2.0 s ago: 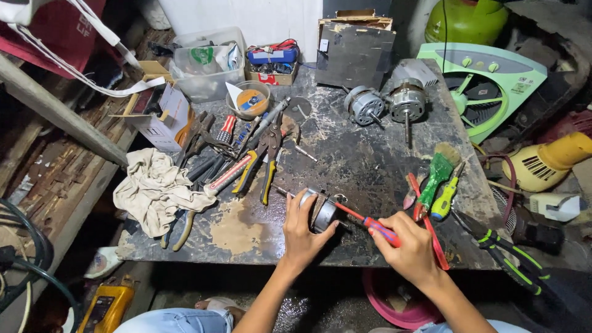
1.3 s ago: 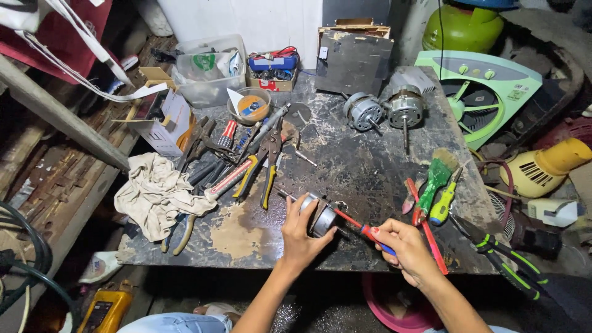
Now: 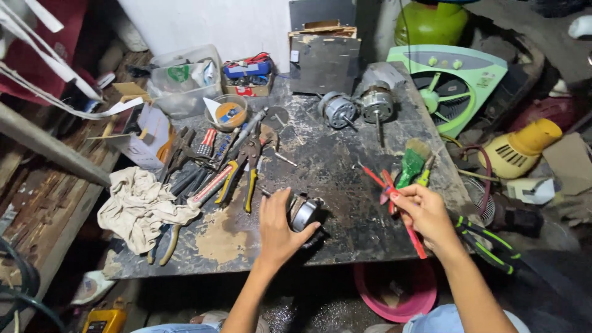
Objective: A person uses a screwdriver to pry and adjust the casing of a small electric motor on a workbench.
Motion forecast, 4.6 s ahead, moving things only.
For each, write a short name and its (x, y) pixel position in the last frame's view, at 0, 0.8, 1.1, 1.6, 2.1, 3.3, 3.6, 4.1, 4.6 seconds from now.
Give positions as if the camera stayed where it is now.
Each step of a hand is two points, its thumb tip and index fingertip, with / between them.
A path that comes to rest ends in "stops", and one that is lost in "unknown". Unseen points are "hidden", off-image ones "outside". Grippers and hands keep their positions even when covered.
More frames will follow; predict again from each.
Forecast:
small silver electric motor: (302, 213) (309, 152) (311, 162) (297, 145) (290, 132) (307, 145) stops
red and blue screwdriver: (387, 188) (363, 210) (357, 213) (354, 216) stops
left hand: (319, 226)/(289, 190) (315, 175)/(301, 138) (310, 182)/(312, 142) (293, 160)/(287, 127) (288, 145)/(274, 117) (271, 169)/(282, 157) (283, 159)/(285, 155) (248, 161)/(253, 151) (273, 130)/(266, 126)
right hand: (388, 195)/(391, 196) (360, 216)/(366, 208) (358, 221)/(363, 214) (353, 222)/(363, 215) (351, 223)/(359, 216) stops

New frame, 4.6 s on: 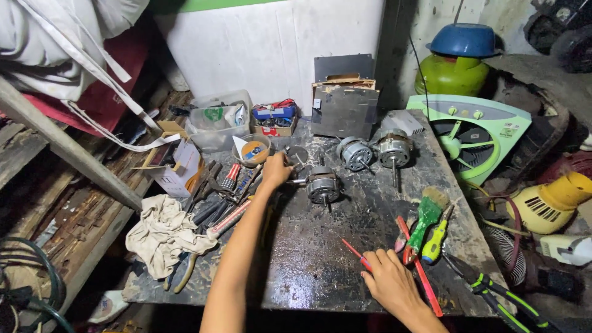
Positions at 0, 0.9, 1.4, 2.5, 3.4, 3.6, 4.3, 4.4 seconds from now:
left hand: (291, 168)/(285, 164) (287, 167)/(285, 168) (289, 185)/(285, 175) (295, 194)/(297, 196) (300, 188)/(298, 192) (301, 181)/(298, 186) (301, 191)/(315, 166) (314, 200)/(323, 165)

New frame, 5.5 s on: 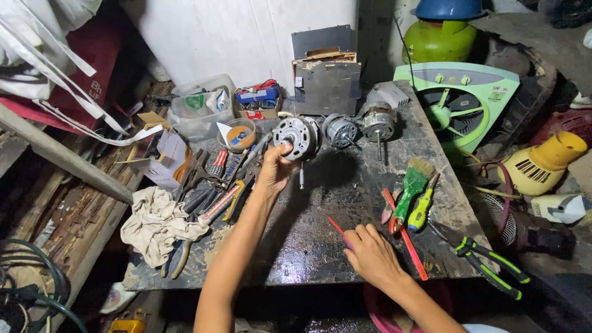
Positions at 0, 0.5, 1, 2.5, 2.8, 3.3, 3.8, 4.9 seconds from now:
small silver electric motor: (296, 138) (306, 148) (307, 151) (306, 169) stops
left hand: (292, 148)/(293, 146) (300, 155)/(300, 153) (302, 161)/(303, 157) (281, 186)/(275, 155) (284, 179)/(281, 171) (356, 186)/(356, 182) (351, 184)/(353, 182) (340, 213)/(342, 209)
right hand: (347, 251)/(349, 240) (346, 251)/(348, 238) (346, 252)/(348, 240) (346, 253)/(351, 238) (342, 260)/(355, 243) (346, 259)/(357, 246) (348, 259)/(360, 248) (340, 220)/(341, 216)

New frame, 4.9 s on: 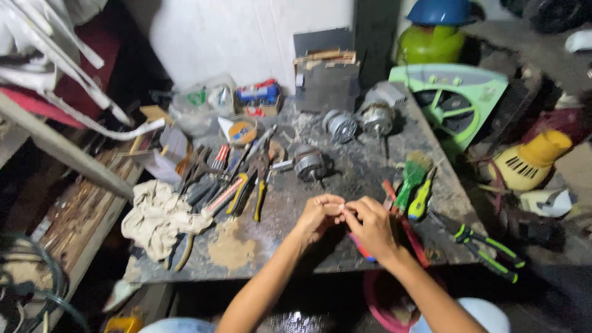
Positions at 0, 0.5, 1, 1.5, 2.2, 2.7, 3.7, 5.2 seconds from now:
left hand: (343, 206)/(344, 202) (276, 181)/(277, 179) (283, 170)/(286, 164) (293, 161)/(295, 161) (293, 176)/(294, 177) (294, 179)/(298, 180) (294, 168)/(298, 171) (290, 172)/(294, 170)
right hand: (344, 211)/(345, 207) (347, 214)/(347, 211) (349, 191)/(349, 186) (341, 185)/(342, 179) (349, 184)/(349, 179) (345, 186)/(345, 180) (338, 176)/(336, 175) (323, 173)/(327, 160)

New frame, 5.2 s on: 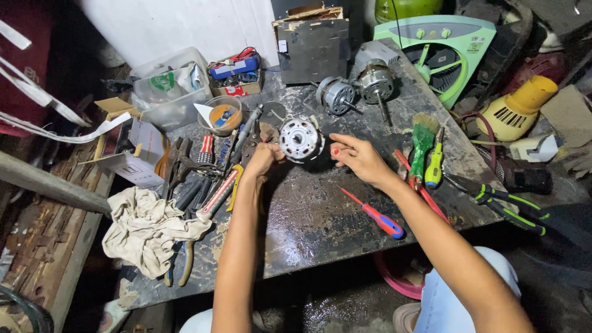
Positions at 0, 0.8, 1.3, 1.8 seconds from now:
small silver electric motor: (302, 140) (314, 149) stops
left hand: (285, 155)/(290, 152) (293, 155)/(294, 152) (282, 141)/(283, 137) (287, 145)/(284, 133)
right hand: (331, 152)/(331, 136) (325, 163)/(327, 132) (371, 155)/(370, 139) (369, 166)/(368, 160)

